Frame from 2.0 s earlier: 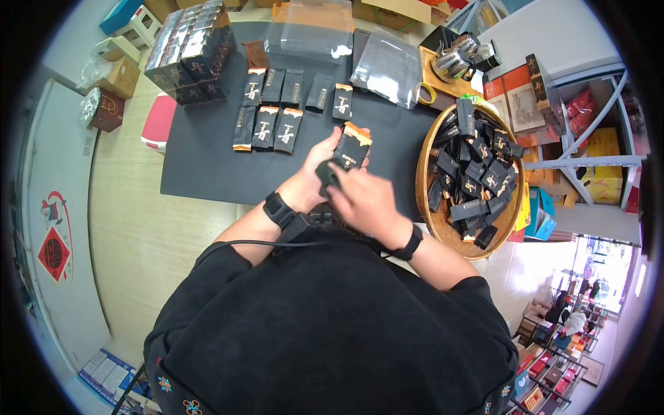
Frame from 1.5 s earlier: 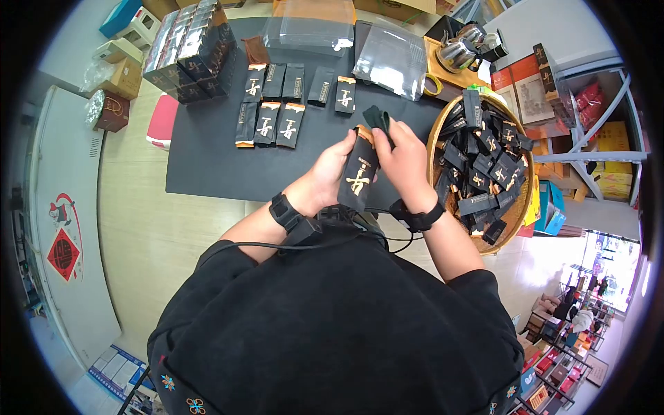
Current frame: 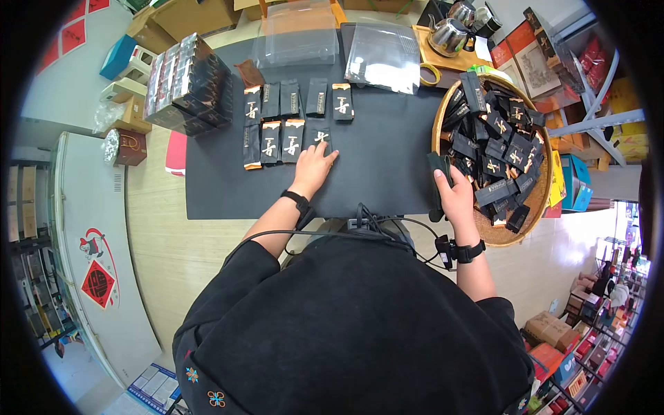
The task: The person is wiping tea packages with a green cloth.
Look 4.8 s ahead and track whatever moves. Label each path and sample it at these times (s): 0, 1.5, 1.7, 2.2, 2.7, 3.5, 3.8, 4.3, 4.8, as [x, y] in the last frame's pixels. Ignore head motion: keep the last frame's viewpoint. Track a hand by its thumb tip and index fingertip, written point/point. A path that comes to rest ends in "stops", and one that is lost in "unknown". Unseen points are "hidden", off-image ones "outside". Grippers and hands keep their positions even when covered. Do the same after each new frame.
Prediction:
dark green cloth: [438, 176] [533, 268] [528, 240] [475, 208] [371, 170] [348, 161] [331, 183] [368, 121] [357, 153]
black and orange tea package: [497, 192] [513, 203] [502, 220] [449, 229] [366, 207] [346, 189] [349, 165] [345, 176] [341, 174]
left hand: [328, 164]/[336, 152] [512, 213]/[511, 185] [509, 237]/[506, 211] [465, 197]/[475, 202] [365, 168]/[394, 172] [339, 137]/[374, 138] [336, 134]/[370, 136] [332, 138]/[359, 143] [316, 126]/[340, 131]
right hand: [437, 171]/[438, 167] [541, 265]/[537, 258] [532, 242]/[531, 227] [472, 219]/[482, 201] [378, 190]/[379, 163] [364, 179]/[353, 155] [354, 190]/[337, 170] [371, 131]/[371, 117] [351, 161]/[353, 154]

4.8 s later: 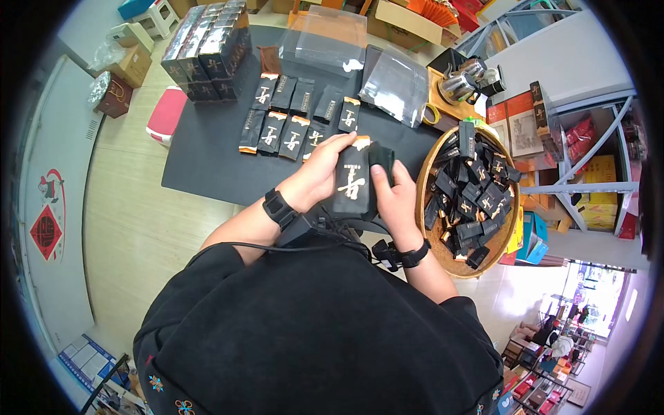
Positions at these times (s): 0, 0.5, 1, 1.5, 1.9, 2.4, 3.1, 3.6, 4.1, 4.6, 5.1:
dark green cloth: [381, 162] [372, 154] [365, 138] [326, 190] [361, 149] [416, 151] [423, 193] [422, 196] [447, 221] [489, 281] [488, 294]
black and orange tea package: [354, 177] [342, 163] [350, 186] [351, 163] [348, 175] [343, 150] [317, 135] [316, 139] [309, 140] stops
left hand: [347, 128]/[364, 139] [331, 124]/[358, 135] [347, 143]/[372, 156] [346, 134]/[375, 137] [345, 129]/[375, 132] [344, 115]/[359, 123] [327, 130]/[323, 120] [327, 168]/[331, 158] [358, 171]/[358, 162] [473, 219]/[475, 209] [472, 224]/[473, 209]
right hand: [374, 167]/[375, 162] [369, 166]/[376, 144] [369, 155]/[372, 135] [342, 199]/[333, 181] [368, 164]/[368, 145] [415, 156]/[418, 146] [422, 194]/[425, 188] [419, 198]/[422, 193] [460, 219]/[448, 215] [495, 280]/[489, 279] [495, 292]/[489, 290]

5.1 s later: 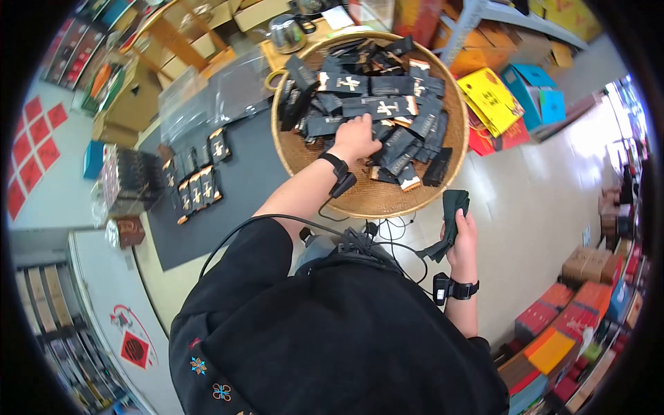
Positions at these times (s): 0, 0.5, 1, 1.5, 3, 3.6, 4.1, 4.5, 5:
dark green cloth: [451, 216] [314, 162] [174, 226] [141, 204] [157, 212] [144, 207] [155, 240] [184, 210] [286, 154]
black and orange tea package: [378, 132] [293, 184] [177, 201] [159, 226] [160, 208] [169, 231] [163, 217] [196, 199] [234, 192]
left hand: [377, 142]/[365, 125] [283, 176]/[308, 151] [163, 197]/[178, 183] [145, 206]/[147, 192] [149, 202]/[155, 194] [153, 210]/[159, 208] [148, 207]/[157, 198] [184, 192]/[191, 186] [232, 184]/[227, 178]
right hand: [461, 207]/[452, 208] [317, 167]/[316, 148] [189, 225]/[166, 217] [153, 207]/[136, 201] [161, 219]/[152, 208] [154, 209]/[139, 201] [169, 252]/[151, 241] [194, 222]/[182, 206] [283, 159]/[286, 151]

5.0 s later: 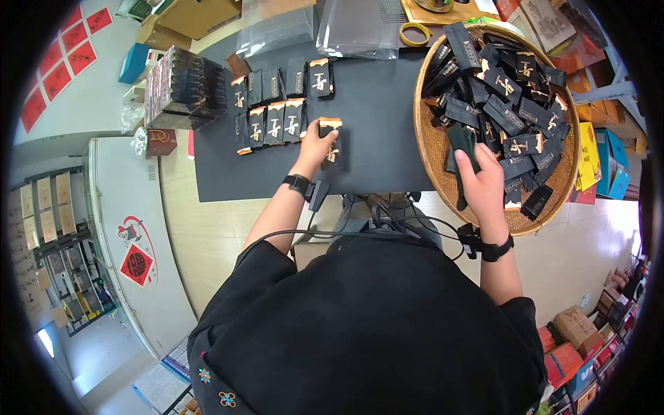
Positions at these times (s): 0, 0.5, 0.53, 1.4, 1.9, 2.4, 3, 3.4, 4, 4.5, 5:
dark green cloth: [462, 148] [508, 166] [509, 167] [536, 205] [539, 224] [373, 111] [220, 120] [216, 153] [226, 154] [223, 134] [271, 150]
black and orange tea package: [330, 140] [324, 118] stops
black and orange tea package: hidden hidden hidden hidden [536, 141] [379, 152] [256, 154] [237, 129] [216, 148] [244, 175] [267, 159]
left hand: [335, 132]/[325, 121] [337, 127]/[328, 109] [336, 127]/[328, 110] [529, 163]/[535, 146] [532, 150]/[541, 124] [370, 98]/[406, 98] [236, 121]/[255, 108] [222, 120]/[237, 113] [202, 139]/[210, 106] [228, 135]/[245, 137] [238, 119]/[270, 120]
right hand: [459, 154]/[461, 144] [508, 172]/[508, 167] [508, 172]/[508, 167] [540, 209]/[538, 195] [543, 227]/[546, 213] [383, 140]/[378, 108] [238, 139]/[219, 118] [232, 167]/[217, 147] [232, 164]/[219, 147] [239, 150]/[222, 129] [267, 162]/[272, 138]

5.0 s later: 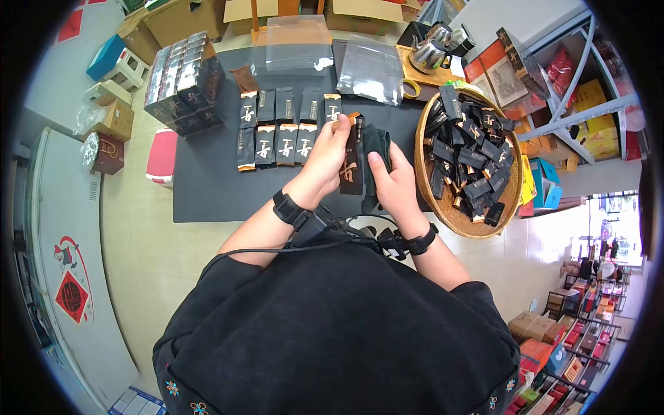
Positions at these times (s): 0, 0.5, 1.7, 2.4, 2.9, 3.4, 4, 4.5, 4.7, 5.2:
dark green cloth: [376, 147] [387, 139] [353, 131] [388, 163] [388, 163] [388, 163] [388, 163] [388, 163] [393, 171] [457, 191]
black and orange tea package: [352, 158] [352, 156] [350, 161] [313, 154] [335, 161] [339, 155] [333, 148] stops
left hand: [343, 114]/[355, 125] [332, 113]/[359, 118] [336, 118]/[361, 123] [308, 133]/[319, 135] [321, 152]/[315, 142] [328, 169]/[324, 167] [290, 173]/[287, 172] [252, 173]/[249, 187] [265, 165]/[259, 178] [395, 167]/[391, 166]
right hand: [370, 157]/[372, 139] [383, 147]/[388, 128] [352, 148]/[356, 129] [364, 173]/[369, 162] [352, 162]/[347, 161] [338, 170]/[338, 173] [339, 157]/[343, 159] [380, 181]/[387, 159] [394, 185]/[396, 171] [453, 200]/[449, 180]

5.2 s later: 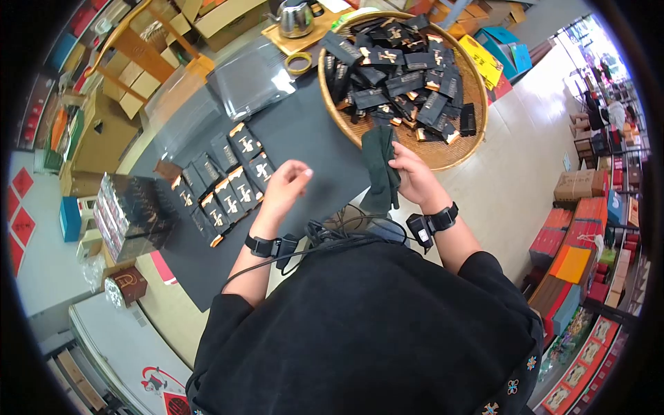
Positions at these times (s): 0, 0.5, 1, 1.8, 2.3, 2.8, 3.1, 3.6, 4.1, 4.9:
dark green cloth: [380, 163] [493, 142] [498, 139] [544, 143] [509, 130] [505, 132] [533, 154] [538, 171] [465, 143] [251, 196]
black and orange tea package: [468, 119] [468, 119] [468, 119] [468, 119] [468, 119] [468, 119] [468, 119] [470, 105] [424, 168] [288, 213]
left hand: [310, 173]/[309, 171] [468, 144]/[462, 127] [475, 141]/[469, 135] [514, 141]/[509, 136] [489, 126]/[479, 120] [484, 148]/[489, 131] [471, 115]/[459, 106] [477, 112]/[461, 100] [411, 135]/[433, 140] [257, 192]/[292, 195]
right hand: [390, 163]/[377, 142] [478, 142]/[472, 129] [483, 141]/[476, 136] [534, 141]/[523, 128] [493, 123]/[490, 113] [483, 133]/[473, 131] [528, 151]/[522, 146] [534, 169]/[526, 166] [441, 141]/[440, 122] [273, 179]/[262, 160]

